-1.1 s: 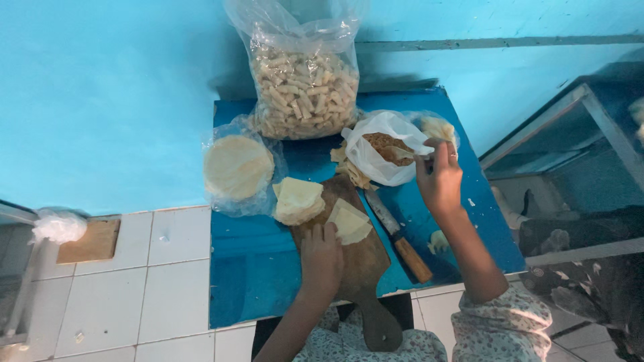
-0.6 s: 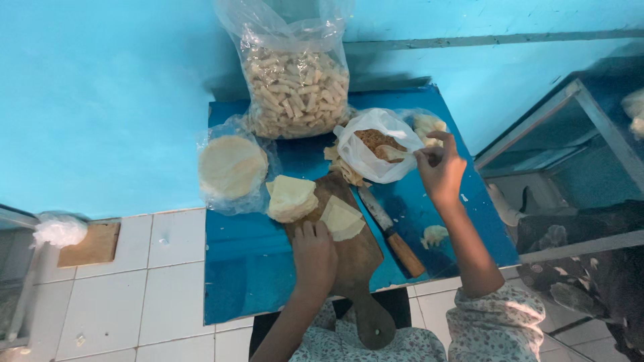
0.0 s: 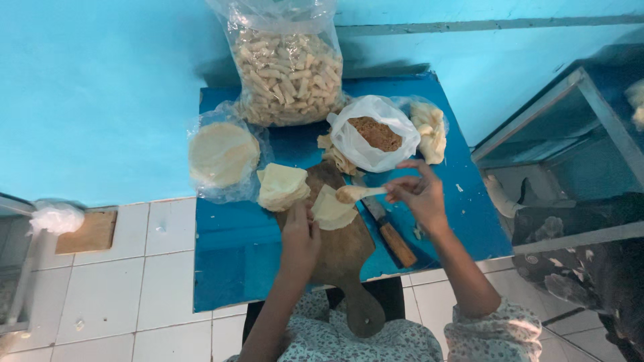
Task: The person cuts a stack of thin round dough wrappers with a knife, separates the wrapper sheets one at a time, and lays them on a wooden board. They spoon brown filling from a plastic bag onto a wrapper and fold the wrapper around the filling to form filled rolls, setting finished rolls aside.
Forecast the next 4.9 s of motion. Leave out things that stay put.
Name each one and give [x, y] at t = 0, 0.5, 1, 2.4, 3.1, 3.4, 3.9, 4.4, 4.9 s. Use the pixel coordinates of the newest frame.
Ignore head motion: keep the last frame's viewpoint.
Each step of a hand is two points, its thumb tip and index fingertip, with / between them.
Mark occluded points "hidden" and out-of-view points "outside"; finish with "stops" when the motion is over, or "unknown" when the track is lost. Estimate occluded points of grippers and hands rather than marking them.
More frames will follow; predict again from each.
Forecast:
small pale plastic spoon: [361, 192] [351, 211] [349, 210] [375, 182] [401, 147] stops
left hand: [316, 223]/[311, 206] [320, 222]/[312, 204] [322, 222]/[315, 203] [321, 221]/[315, 196] [331, 220]/[327, 197] [331, 222]/[325, 210] [329, 224]/[328, 218] [326, 222]/[326, 215] [329, 226]/[330, 218]
right hand: [391, 186]/[399, 167] [376, 210]/[382, 192] [378, 210]/[383, 198] [407, 185]/[422, 169] [352, 222]/[356, 199] [348, 218]/[351, 196] [344, 226]/[348, 206] [346, 226]/[351, 212] [347, 232]/[346, 208]

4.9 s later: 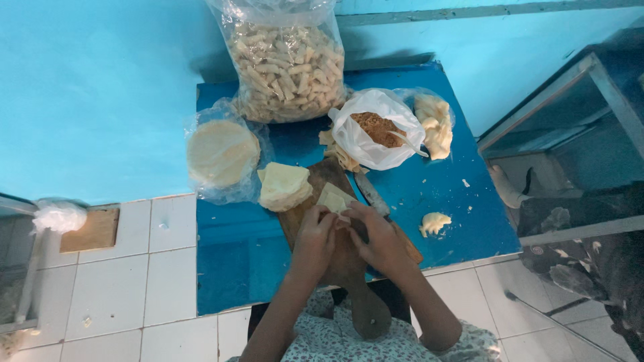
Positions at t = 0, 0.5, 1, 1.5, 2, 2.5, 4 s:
left hand: [334, 226]/[335, 217] [334, 233]/[336, 219] [330, 229]/[334, 221] [332, 218]/[332, 213] [331, 219]/[330, 216] [334, 223]/[334, 216] [326, 214]/[328, 206]
right hand: [352, 231]/[351, 207] [350, 223]/[339, 202] [348, 224]/[339, 203] [344, 214]/[327, 186] [343, 222]/[336, 202] [346, 219]/[339, 199] [344, 215]/[329, 196]

